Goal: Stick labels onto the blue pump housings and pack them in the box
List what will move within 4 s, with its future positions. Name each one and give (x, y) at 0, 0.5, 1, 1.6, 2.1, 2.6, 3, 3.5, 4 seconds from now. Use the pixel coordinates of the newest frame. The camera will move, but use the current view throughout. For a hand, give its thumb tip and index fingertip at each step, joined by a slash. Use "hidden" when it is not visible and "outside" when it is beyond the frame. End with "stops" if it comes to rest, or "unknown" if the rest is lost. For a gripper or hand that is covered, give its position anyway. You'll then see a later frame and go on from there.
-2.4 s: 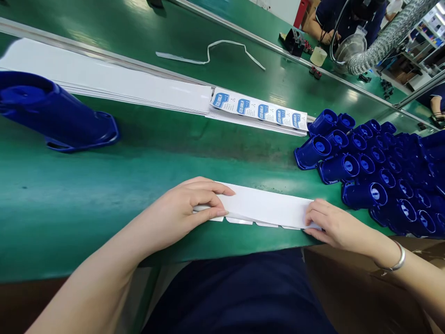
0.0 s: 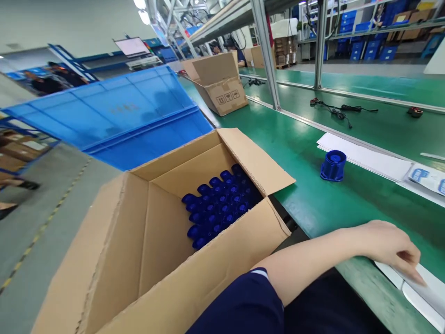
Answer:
blue and white label: hidden hidden hidden hidden outside (434, 254) (427, 233) (421, 213) (439, 211)

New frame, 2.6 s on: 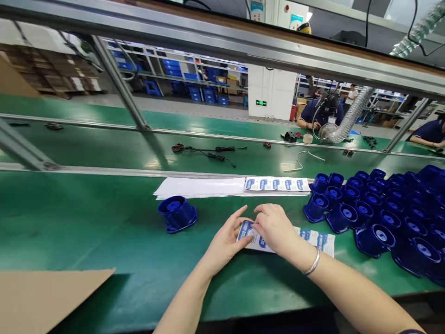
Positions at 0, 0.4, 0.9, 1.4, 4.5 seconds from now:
label backing sheet: (292, 241) (281, 230) (271, 218) (279, 210) (276, 203)
blue pump housing: (316, 208) (316, 208) (330, 181) (307, 189) hidden
blue and white label: (250, 233) (312, 163) (345, 151) (332, 169) (306, 199)
blue and white label: (264, 241) (260, 229) (255, 217) (263, 209) hidden
right hand: (252, 226)/(254, 227) (309, 194)/(316, 174) (324, 185)/(349, 163) (303, 197)/(330, 180) (299, 201)/(301, 200)

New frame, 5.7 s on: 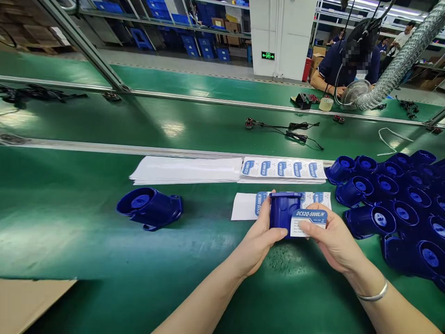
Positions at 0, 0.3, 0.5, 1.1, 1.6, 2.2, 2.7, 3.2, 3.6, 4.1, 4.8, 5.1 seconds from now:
blue and white label: (309, 223) (308, 221) (307, 221) (307, 223) (307, 223) (307, 223) (307, 223) (307, 222) (307, 222) (302, 223) (297, 218) (301, 225)
left hand: (286, 227)/(275, 191) (288, 225)/(274, 193) (288, 226)/(275, 193) (288, 227)/(275, 192) (287, 227)/(274, 193) (294, 228)/(275, 191) (295, 228)/(273, 190) (294, 230)/(275, 191) (296, 228)/(275, 190) (293, 222)/(272, 192) (286, 217)/(276, 196) (291, 222)/(283, 200)
right hand: (301, 225)/(307, 220) (300, 224)/(306, 219) (299, 224)/(305, 218) (299, 225)/(304, 220) (299, 224)/(304, 221) (299, 224)/(305, 221) (300, 224)/(305, 220) (300, 224)/(304, 218) (300, 224)/(303, 215) (302, 219)/(301, 215) (310, 214)/(317, 223) (315, 213)/(328, 232)

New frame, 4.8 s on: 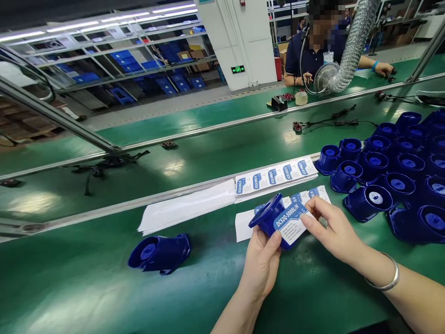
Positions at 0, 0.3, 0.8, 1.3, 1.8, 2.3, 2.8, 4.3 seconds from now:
blue pump housing: (278, 223) (284, 225) (286, 236) (284, 239) (299, 242) (304, 238) (303, 236) (298, 248)
blue and white label: (291, 224) (296, 230) (293, 244) (291, 249) (297, 248) (302, 244) (300, 237) (295, 256)
left hand: (279, 227)/(270, 206) (285, 231)/(278, 208) (282, 246)/(282, 216) (275, 247)/(281, 218) (285, 226)/(309, 233) (290, 230)/(304, 225) (314, 262)/(302, 217) (291, 227)/(296, 227)
right hand: (300, 217)/(311, 223) (304, 215)/(322, 229) (301, 221)/(318, 238) (301, 218)/(297, 226) (314, 210)/(292, 201) (312, 211)/(306, 196) (309, 206)/(308, 191) (312, 244)/(305, 207)

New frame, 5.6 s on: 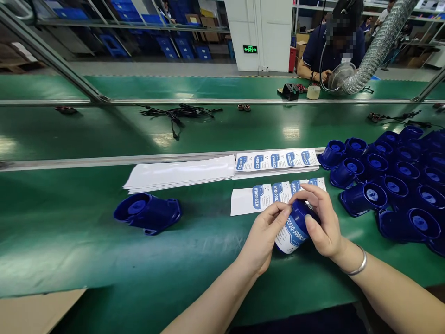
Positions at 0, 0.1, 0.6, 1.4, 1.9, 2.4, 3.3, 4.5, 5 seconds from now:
blue pump housing: (295, 227) (296, 227) (299, 222) (303, 229) (304, 209) (245, 211) (138, 219) stops
blue pump housing: (364, 199) (364, 199) (364, 199) (364, 199) (364, 199) (364, 199) (364, 199) (354, 192) (374, 174)
blue and white label: (291, 235) (293, 236) (296, 228) (305, 230) (303, 211) (260, 218) hidden hidden hidden
blue and white label: (261, 197) (261, 197) (261, 197) (261, 197) (261, 197) (261, 197) (261, 197) (364, 151) outside
left hand: (292, 208)/(294, 214) (294, 210)/(295, 212) (306, 229)/(299, 211) (317, 244)/(309, 209) (315, 240)/(296, 195) (252, 211)/(233, 194) (208, 203)/(187, 184) unknown
right hand: (306, 221)/(303, 188) (305, 221)/(301, 187) (302, 212)/(304, 181) (296, 210)/(293, 185) (315, 184)/(308, 175) (322, 185)/(307, 180) (293, 197)/(289, 187) (350, 185)/(373, 151) (359, 189)/outside

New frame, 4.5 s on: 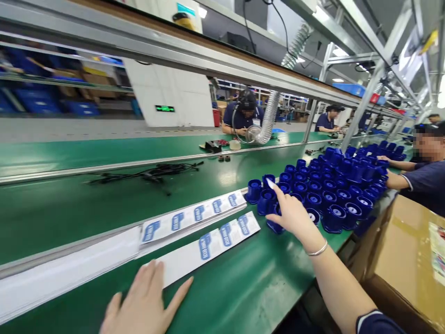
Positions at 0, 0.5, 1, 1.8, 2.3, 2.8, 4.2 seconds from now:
blue pump housing: (277, 217) (266, 201) (193, 251) (205, 267) (208, 261) (216, 260) (217, 260)
blue and white label: (272, 185) (280, 162) (225, 233) (230, 246) (231, 249) stops
right hand: (271, 213)/(276, 184) (261, 214)/(280, 176) (224, 238)/(230, 225) (229, 243)/(235, 240) (224, 253)/(235, 249) (220, 256)/(229, 251) (220, 255)/(229, 251)

